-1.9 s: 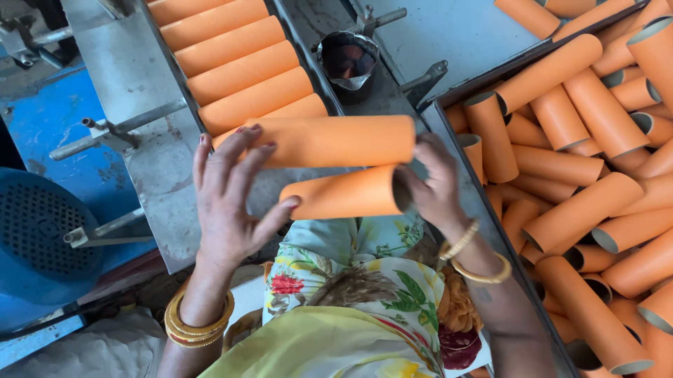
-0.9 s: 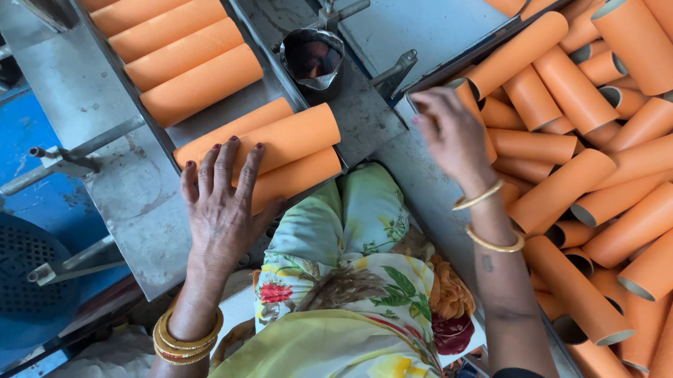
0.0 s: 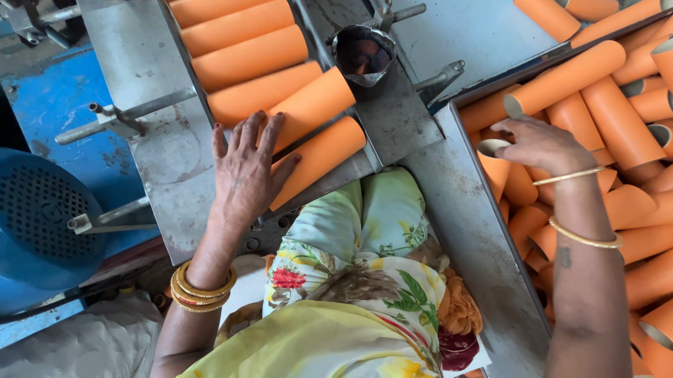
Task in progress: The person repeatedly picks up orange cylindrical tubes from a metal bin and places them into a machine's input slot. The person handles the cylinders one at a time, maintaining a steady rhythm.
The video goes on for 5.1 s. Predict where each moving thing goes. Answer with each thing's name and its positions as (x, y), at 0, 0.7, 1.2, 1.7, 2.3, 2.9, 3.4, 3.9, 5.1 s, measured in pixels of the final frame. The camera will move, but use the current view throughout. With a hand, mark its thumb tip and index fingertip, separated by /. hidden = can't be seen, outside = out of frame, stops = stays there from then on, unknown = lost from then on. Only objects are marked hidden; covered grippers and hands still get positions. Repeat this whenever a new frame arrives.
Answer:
orange cardboard tube: (300, 113) (283, 87) (290, 81) (282, 78) (262, 40) stops
orange cardboard tube: (318, 161) (297, 128) (296, 125) (298, 112) (279, 68) stops
orange cardboard tube: (494, 168) (565, 186) (353, 170) (322, 156) (297, 117) (290, 106) (317, 34) stops
orange cardboard tube: hidden hidden hidden (528, 127) (528, 127) (539, 128) (405, 167) (294, 116) (353, 18)
orange cardboard tube: hidden hidden hidden hidden hidden hidden (549, 201) (520, 203) (309, 112)
orange cardboard tube: hidden hidden hidden hidden (584, 120) (584, 120) (584, 120) (584, 120) (509, 125)
left hand: (298, 159)/(278, 114) (274, 160)/(271, 103) (285, 109)/(271, 63) (276, 110)/(270, 76) (292, 148)/(279, 98) (305, 164)/(300, 116) (350, 194)/(371, 136) (272, 148)/(268, 103) (280, 144)/(274, 94)
right hand: (500, 154)/(499, 127) (619, 175)/(605, 158) (401, 162)/(388, 142) (484, 149)/(487, 136) (504, 176)/(516, 156) (526, 144)/(540, 142) (457, 199)/(471, 177) (542, 201)/(560, 182) (501, 171)/(542, 133)

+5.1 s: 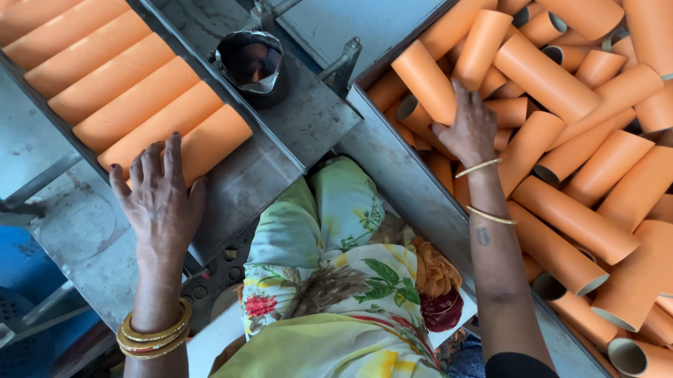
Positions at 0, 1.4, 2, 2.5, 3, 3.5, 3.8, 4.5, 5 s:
orange cardboard tube: (200, 150) (95, 64) stops
orange cardboard tube: (426, 83) (434, 95) (411, 108) (425, 109) (227, 161) (204, 149) (118, 101) stops
orange cardboard tube: hidden hidden hidden hidden hidden (492, 193) (437, 154) (205, 155) (154, 136)
orange cardboard tube: hidden (539, 87) (539, 87) (539, 87) (539, 87) (539, 87) (539, 87) (532, 74) (390, 176)
left hand: (202, 182)/(172, 135) (202, 182)/(169, 148) (203, 179)/(172, 146) (298, 226)/(267, 164) (240, 192)/(212, 133) (220, 181)/(192, 135) (328, 224)/(313, 169) (212, 185)/(188, 136) (330, 232)/(301, 166)
right hand: (435, 129)/(459, 81) (425, 128)/(412, 115) (432, 123)/(424, 88) (418, 150)/(435, 104) (441, 165)/(448, 141) (481, 181)/(508, 170) (429, 193)/(477, 177) (509, 96)/(526, 88) (422, 213)/(438, 201)

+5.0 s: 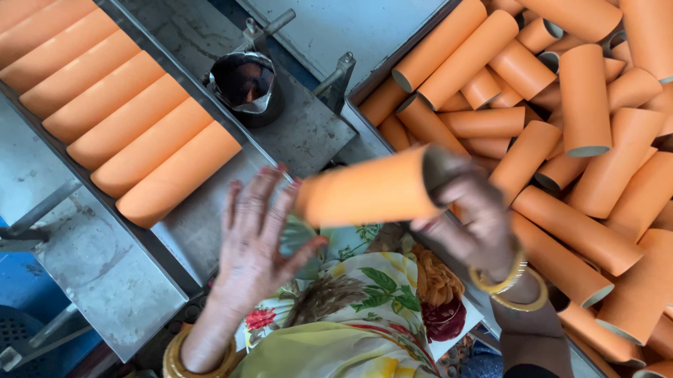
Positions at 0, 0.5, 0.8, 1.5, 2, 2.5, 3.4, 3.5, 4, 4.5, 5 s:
orange cardboard tube: (373, 189) (199, 178) (198, 179) (173, 181) (127, 147) stops
orange cardboard tube: (439, 44) (439, 44) (441, 40) (436, 58) (205, 177) (163, 188) (165, 165) (152, 156) (131, 98) stops
orange cardboard tube: (468, 60) (468, 60) (462, 62) (447, 108) (226, 224) (198, 211) (205, 186) (194, 174) (156, 128) stops
orange cardboard tube: hidden hidden hidden hidden hidden hidden (419, 117) (434, 117) (329, 234) (203, 174) (145, 133)
orange cardboard tube: hidden hidden hidden hidden hidden hidden (571, 274) (571, 274) (571, 274) (558, 257) (574, 221)
left hand: (324, 244)/(289, 182) (205, 213)/(167, 172) (200, 211)/(175, 183) (200, 207)/(170, 182) (186, 217)/(141, 186) (229, 226)/(180, 188) (217, 220)/(179, 186) (216, 221)/(179, 182) (320, 258)/(312, 199) (213, 201)/(182, 155) (273, 228)/(246, 175)
right hand: (410, 222)/(425, 210) (474, 42)/(493, 11) (479, 12)/outside (506, 51)/(525, 16) (319, 134)/(316, 108) (268, 175)/(252, 136) (422, 126)/(411, 111) (429, 119)/(427, 105) (363, 257)/(361, 248) (559, 230)/(609, 213) (568, 225)/outside

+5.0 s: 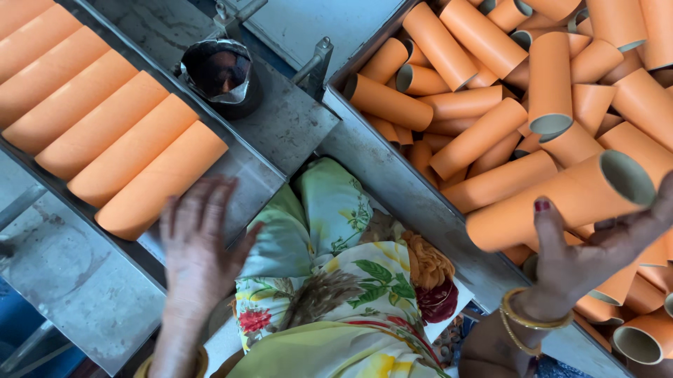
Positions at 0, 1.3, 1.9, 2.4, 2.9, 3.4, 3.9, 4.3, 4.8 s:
orange cardboard tube: (557, 202) (174, 171) (81, 124) stops
orange cardboard tube: (389, 102) (412, 104) (342, 220) (195, 173) (164, 180) (158, 182) (109, 152) stops
orange cardboard tube: hidden hidden hidden hidden hidden hidden (345, 147) (123, 193) (157, 176)
orange cardboard tube: hidden hidden hidden hidden hidden hidden (354, 189) (192, 205) (213, 192)
left hand: (262, 230)/(230, 178) (196, 215)/(158, 176) (312, 250)/(309, 194) (193, 213)/(159, 180) (198, 216)/(156, 181) (193, 213)/(147, 181) (175, 209)/(132, 182) (214, 226)/(149, 177) (223, 215)/(176, 175)
right hand: (550, 205)/(667, 183) (403, 108)/(415, 100) (430, 225)/(443, 214) (585, 241)/(626, 233) (569, 228)/(604, 220) unknown

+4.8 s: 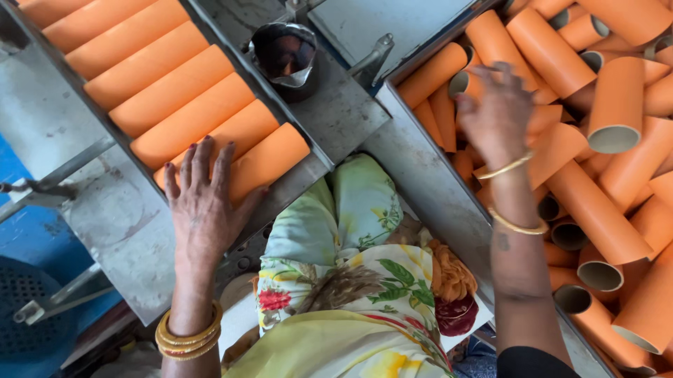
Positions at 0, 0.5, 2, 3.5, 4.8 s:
orange cardboard tube: (216, 142) (201, 134) (134, 57) stops
orange cardboard tube: (258, 166) (246, 158) (250, 156) (176, 96) (176, 96)
orange cardboard tube: hidden hidden (567, 111) (226, 151) (187, 113)
orange cardboard tube: hidden hidden hidden (483, 121) (209, 162)
orange cardboard tube: hidden hidden hidden (504, 164) (253, 185)
left hand: (263, 190)/(226, 145) (246, 183)/(212, 143) (279, 196)/(245, 137) (234, 183)/(206, 144) (263, 212)/(223, 151)
right hand: (465, 97)/(476, 73) (568, 145)/(561, 115) (551, 164)/(599, 136) (497, 125)/(513, 91) (272, 174)/(268, 124)

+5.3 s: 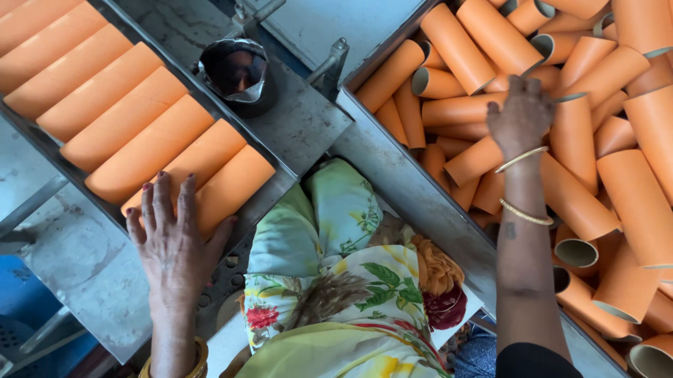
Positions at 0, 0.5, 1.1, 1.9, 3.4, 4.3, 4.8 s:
orange cardboard tube: (187, 168) (187, 167) (92, 122) (92, 122) (92, 122) hidden hidden
orange cardboard tube: (226, 191) (227, 190) (121, 147) (121, 147) (121, 147) (121, 147) hidden
orange cardboard tube: (463, 110) (471, 109) (402, 180) (177, 176) (101, 146) stops
orange cardboard tube: (478, 158) (485, 155) (433, 244) (221, 186) (174, 176) (125, 153) (125, 153)
orange cardboard tube: hidden hidden hidden (342, 226) (221, 188) (174, 176) (175, 184)
orange cardboard tube: hidden hidden hidden (420, 130) (430, 117) (232, 186) (214, 199)
left hand: (233, 222)/(188, 178) (229, 220)/(185, 177) (310, 251)/(275, 196) (229, 214)/(192, 172) (232, 215)/(192, 170) (238, 221)/(206, 169) (236, 219)/(202, 177)
right hand: (488, 105)/(507, 80) (508, 108)/(513, 81) (481, 190)/(479, 187) (382, 222)/(358, 219) (439, 114)/(425, 96) (404, 83)/(408, 45) (404, 68)/(418, 24)

